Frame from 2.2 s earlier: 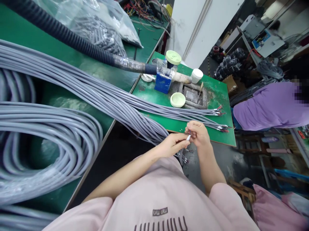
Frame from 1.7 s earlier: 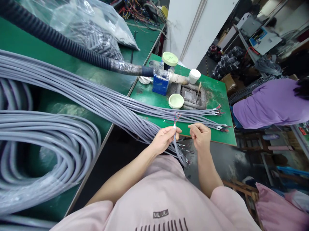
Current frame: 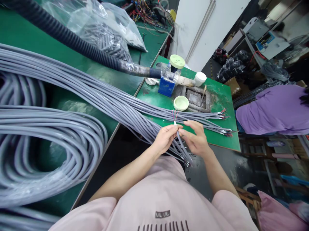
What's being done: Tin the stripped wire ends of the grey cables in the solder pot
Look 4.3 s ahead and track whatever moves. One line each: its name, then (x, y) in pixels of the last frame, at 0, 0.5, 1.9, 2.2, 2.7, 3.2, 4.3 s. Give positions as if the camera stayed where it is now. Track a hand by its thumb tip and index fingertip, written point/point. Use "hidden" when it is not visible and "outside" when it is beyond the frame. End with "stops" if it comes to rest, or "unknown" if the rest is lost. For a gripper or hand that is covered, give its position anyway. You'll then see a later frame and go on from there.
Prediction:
grey cable with stripped wire ends: (178, 135) (213, 104) (218, 90) (215, 90) (215, 91) (188, 137) (187, 147)
left hand: (179, 126)/(182, 129) (172, 122)/(174, 120) (170, 123)/(171, 121) (170, 124)/(171, 121) (169, 123)/(171, 121) (180, 130)/(184, 137) (184, 139)/(184, 146)
right hand: (184, 136)/(179, 132) (202, 102)/(198, 99) (211, 88)/(207, 89) (208, 88)/(206, 90) (209, 90)/(206, 91) (189, 147)/(188, 142) (188, 161)/(188, 155)

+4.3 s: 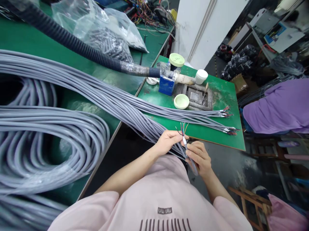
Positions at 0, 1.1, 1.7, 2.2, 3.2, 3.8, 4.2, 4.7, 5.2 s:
grey cable with stripped wire ends: (186, 145) (210, 128) stops
grey cable with stripped wire ends: hidden (218, 161) (228, 138) (189, 146) (192, 145) (195, 146) (197, 150) (204, 126) (202, 124)
left hand: (182, 137)/(184, 144) (189, 129)/(190, 126) (189, 142)/(186, 143) (191, 139)/(188, 142) (190, 135)/(186, 137) (190, 135)/(186, 136) (187, 131)/(185, 132) (177, 127)/(177, 126) (177, 127)/(176, 126)
right hand: (187, 159)/(187, 153) (222, 166)/(218, 161) (231, 136)/(224, 131) (187, 154)/(182, 155) (190, 143)/(186, 135) (192, 137)/(190, 134) (192, 125)/(190, 127) (185, 100)/(188, 105) (182, 100)/(185, 105)

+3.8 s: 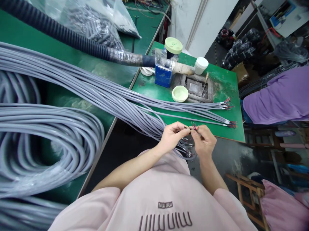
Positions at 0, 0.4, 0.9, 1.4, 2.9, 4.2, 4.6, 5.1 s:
grey cable with stripped wire ends: (196, 141) (198, 145) (204, 119) (202, 117) (206, 105) (201, 136) (198, 134) (196, 138)
left hand: (190, 130)/(186, 131) (187, 125)/(185, 127) (176, 121)/(176, 120) (176, 121)/(175, 120) (176, 121)/(175, 121) (190, 122)/(189, 116) (194, 124)/(194, 123) (195, 128)/(201, 131)
right hand: (192, 132)/(190, 128) (192, 119)/(190, 121) (184, 92)/(187, 97) (181, 93)/(184, 97) (200, 87)/(201, 90) (193, 114)/(196, 123) (196, 126)/(193, 117) (197, 131)/(197, 118)

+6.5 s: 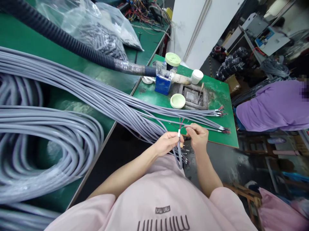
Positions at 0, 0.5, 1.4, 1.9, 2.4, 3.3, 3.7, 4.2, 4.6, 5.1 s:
grey cable with stripped wire ends: (179, 142) (179, 136) (198, 96) (198, 94) (210, 84) (213, 94) (189, 141) (188, 153) (192, 156) (191, 150)
left hand: (179, 138)/(182, 142) (176, 128)/(181, 131) (168, 122)/(169, 122) (168, 123)/(169, 122) (165, 121)/(166, 117) (164, 121)/(167, 118) (184, 134)/(189, 135) (186, 145)/(189, 149) (188, 147)/(189, 152) (189, 137)/(187, 146)
right hand: (187, 128)/(186, 128) (179, 142)/(174, 138) (186, 94)/(184, 94) (187, 91)/(185, 93) (205, 83)/(202, 86) (205, 91)/(201, 90) (190, 150)/(189, 143) (189, 161)/(188, 158) (190, 164)/(190, 160) (191, 159)/(189, 154)

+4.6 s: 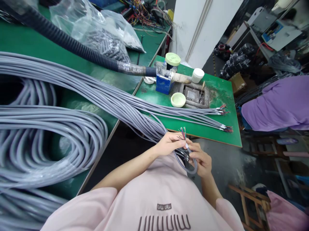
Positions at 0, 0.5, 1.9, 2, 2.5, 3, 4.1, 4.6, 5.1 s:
grey cable with stripped wire ends: hidden hidden (222, 138) (223, 135) (195, 142) (183, 141) (183, 139) (182, 141) (186, 139)
left hand: (186, 143)/(188, 148) (188, 134)/(186, 143) (186, 134)/(186, 133) (186, 134)/(186, 133) (186, 135)/(186, 135) (180, 126)/(179, 126) (181, 128)/(179, 129) (178, 124)/(179, 124) (181, 127)/(179, 127)
right hand: (189, 161)/(189, 156) (191, 156)/(189, 151) (225, 136)/(226, 129) (221, 138)/(225, 130) (194, 141)/(190, 143) (182, 145)/(180, 147) (182, 142)/(180, 146) (181, 144)/(179, 147) (182, 141)/(182, 128)

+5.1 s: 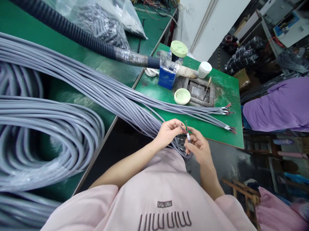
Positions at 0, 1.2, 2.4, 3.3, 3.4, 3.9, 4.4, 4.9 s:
grey cable with stripped wire ends: (189, 142) (200, 127) (207, 104) (205, 104) (206, 104) (208, 132) (194, 131) (193, 131)
left hand: (186, 128)/(183, 128) (179, 123)/(178, 125) (176, 124)/(176, 123) (175, 126)/(178, 124) (175, 126)/(178, 124) (186, 127)/(186, 123) (188, 120)/(188, 125) (185, 128)/(194, 127)
right hand: (185, 143)/(185, 129) (189, 100)/(190, 106) (203, 88)/(204, 92) (201, 90)/(203, 92) (202, 90)/(204, 92) (204, 113)/(207, 122) (189, 131)/(188, 137) (190, 133)/(187, 140)

